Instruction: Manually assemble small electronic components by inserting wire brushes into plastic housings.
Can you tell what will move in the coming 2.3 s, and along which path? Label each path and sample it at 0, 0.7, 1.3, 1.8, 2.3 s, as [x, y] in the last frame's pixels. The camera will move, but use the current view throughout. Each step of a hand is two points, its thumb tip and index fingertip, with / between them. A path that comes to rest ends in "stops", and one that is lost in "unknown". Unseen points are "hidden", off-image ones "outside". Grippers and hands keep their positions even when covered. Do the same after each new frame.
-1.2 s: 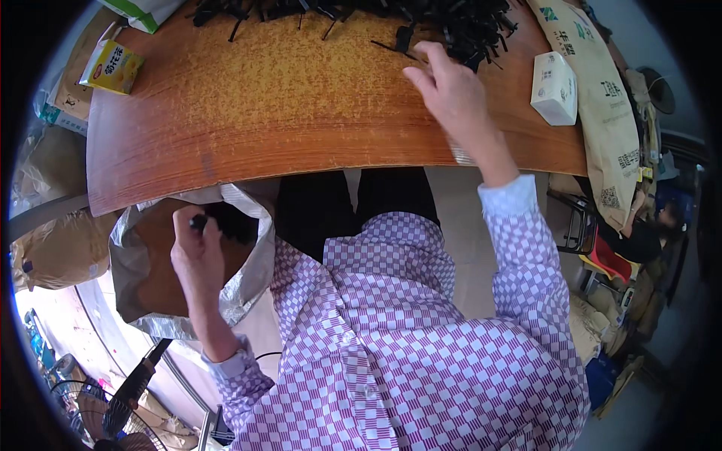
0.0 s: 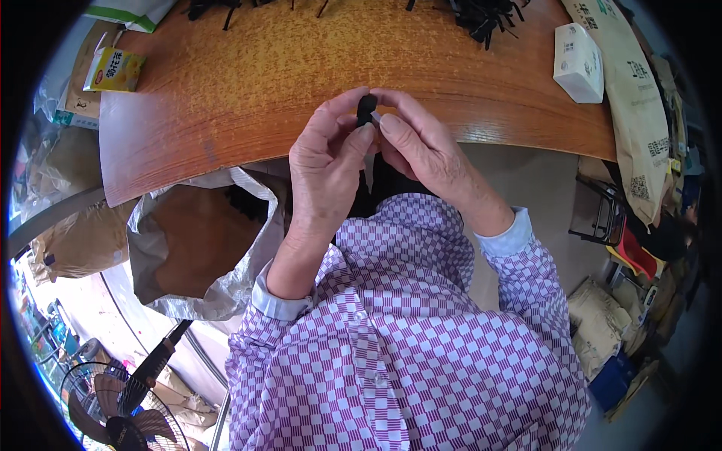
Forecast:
small black plastic housing: [365, 109] [335, 107] [332, 131] [333, 133] [298, 139]
thin metal blade tool: [370, 156] [346, 161] [331, 153] [349, 168] hidden
left hand: [369, 130]/[362, 93] [325, 124]/[320, 96] [306, 149]/[306, 110] [344, 149]/[329, 121] [311, 148]/[302, 130]
right hand: [385, 116]/[366, 101] [340, 123]/[320, 109] [320, 130]/[323, 129] [349, 140]/[344, 149] [324, 143]/[316, 142]

